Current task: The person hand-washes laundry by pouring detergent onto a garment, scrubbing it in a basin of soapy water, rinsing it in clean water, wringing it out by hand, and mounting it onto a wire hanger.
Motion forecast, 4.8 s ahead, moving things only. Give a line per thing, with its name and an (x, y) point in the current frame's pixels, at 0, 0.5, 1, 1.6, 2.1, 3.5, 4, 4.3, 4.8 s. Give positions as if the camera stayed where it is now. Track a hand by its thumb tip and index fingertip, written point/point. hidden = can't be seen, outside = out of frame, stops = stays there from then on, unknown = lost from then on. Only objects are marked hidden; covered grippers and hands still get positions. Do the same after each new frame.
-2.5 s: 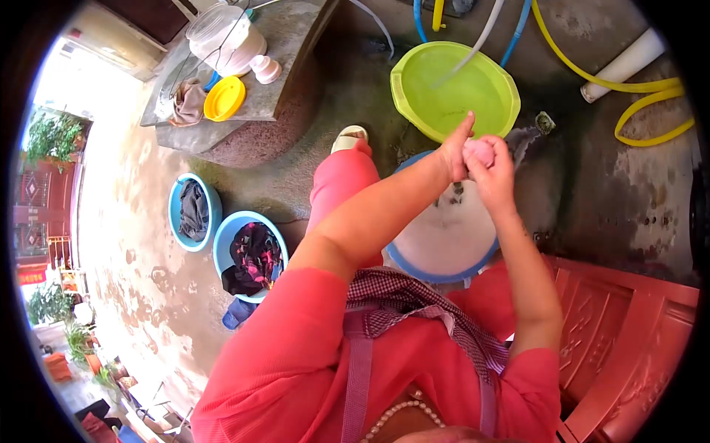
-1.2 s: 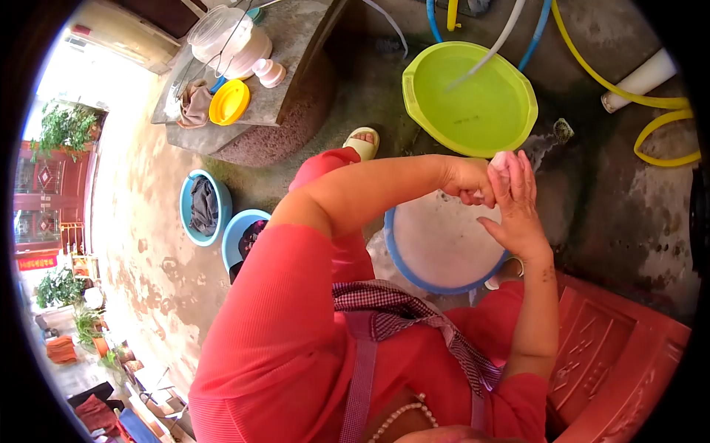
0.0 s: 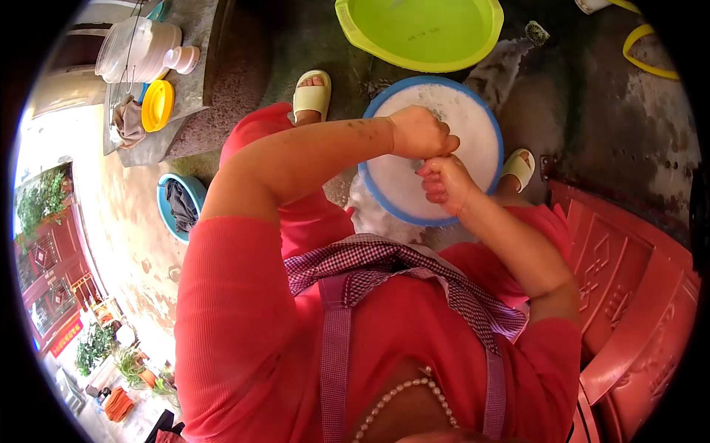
pink underwear: (435, 159) (438, 160) (436, 159) (423, 112) (346, 98) (359, 122) (339, 69) (350, 56) (346, 55)
black wire hanger: (133, 53) (133, 53) (133, 53) (133, 53) (133, 53) outside (401, 13) (402, 14) (456, 35)
left hand: (437, 148)/(436, 142) (442, 148)/(443, 141) (440, 149)/(440, 141) (405, 129)/(424, 90) (329, 118)/(342, 77) (332, 133)/(347, 95) (323, 83)/(329, 52) (332, 71)/(338, 39) (335, 71)/(335, 35)
right hand: (422, 168)/(434, 167) (427, 168)/(444, 169) (423, 169)/(441, 170) (452, 67)/(455, 47) (107, 62)/(134, 52) (465, 5)/(470, 7) (427, 34)/(421, 10) (396, 42)/(396, 28) (425, 48)/(425, 45)

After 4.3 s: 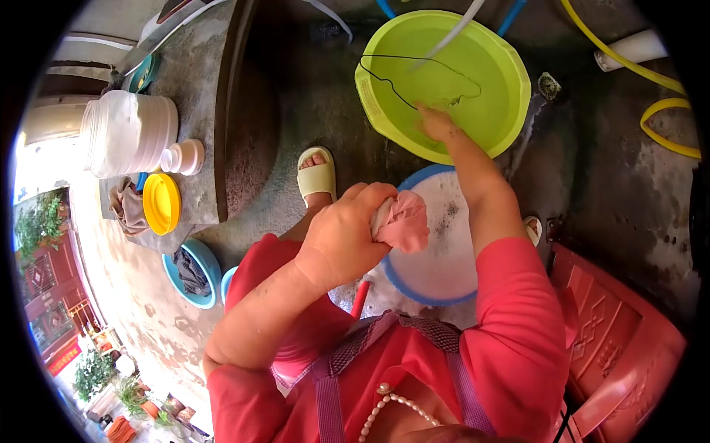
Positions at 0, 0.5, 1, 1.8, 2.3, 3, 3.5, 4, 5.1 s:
pink underwear: (404, 220) (405, 232) (433, 212) (557, 244) (632, 263) (642, 320) (616, 321) (626, 318) outside
black wire hanger: (422, 80) (480, 112) (544, 133) (528, 267) (653, 280) (676, 267) (666, 294) (664, 256) hidden
left hand: (383, 235)/(390, 194) (391, 249)/(392, 202) (449, 225)/(454, 165) (557, 228)/(568, 208) (453, 144)/(459, 141) (630, 325)/(625, 276) (638, 229)/(631, 194) unknown
right hand: (419, 121)/(418, 103) (451, 135)/(449, 128) (603, 142)/(586, 111) (602, 246)/(595, 235) unknown

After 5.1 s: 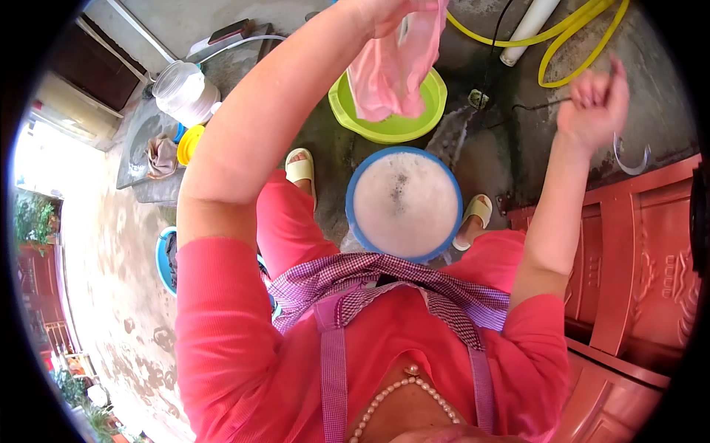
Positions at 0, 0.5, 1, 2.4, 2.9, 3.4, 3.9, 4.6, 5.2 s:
pink underwear: (394, 61) (391, 59) (390, 58) (443, 137) (435, 131) (441, 125) (434, 142) (420, 130) (417, 122)
black wire hanger: (527, 78) (498, 65) (466, 54) (445, 97) (442, 96) (444, 91) (438, 110) (419, 89) (425, 98)

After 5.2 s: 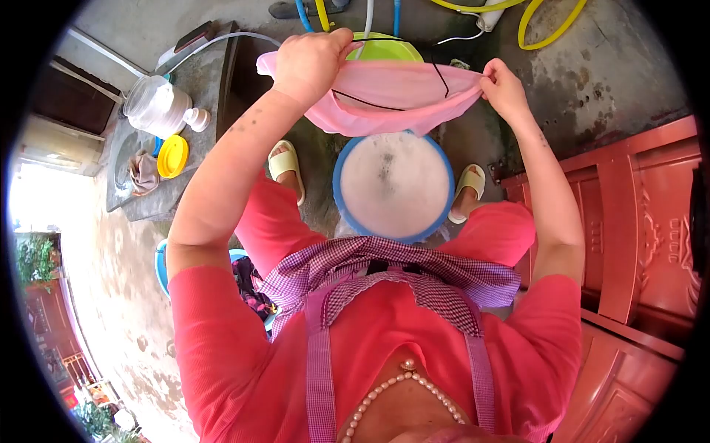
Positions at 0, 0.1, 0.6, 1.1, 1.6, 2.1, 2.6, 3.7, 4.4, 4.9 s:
pink underwear: (388, 97) (387, 98) (373, 98) (381, 88) (395, 89) (381, 77) (379, 77) (385, 99) (405, 116) (409, 109)
black wire hanger: (390, 71) (392, 71) (372, 60) (378, 58) (385, 53) (386, 49) (384, 47) (388, 61) (408, 90) (402, 77)
left hand: (357, 45)/(339, 47) (363, 47)/(345, 47) (326, 34)/(316, 34) (314, 29)/(304, 32) (322, 27)/(313, 34) (322, 25)/(312, 29) (330, 29)/(322, 27) (337, 50)/(329, 54) (335, 95)/(331, 94) (298, 80)/(294, 71)
right hand: (480, 77)/(487, 74) (477, 79)/(485, 72) (486, 91)/(476, 92) (505, 71)/(498, 73) (491, 79)/(483, 76) (471, 56)/(477, 45) (464, 52)/(479, 53) (439, 63)/(434, 51) (444, 62)/(440, 53) (459, 51)/(457, 43)

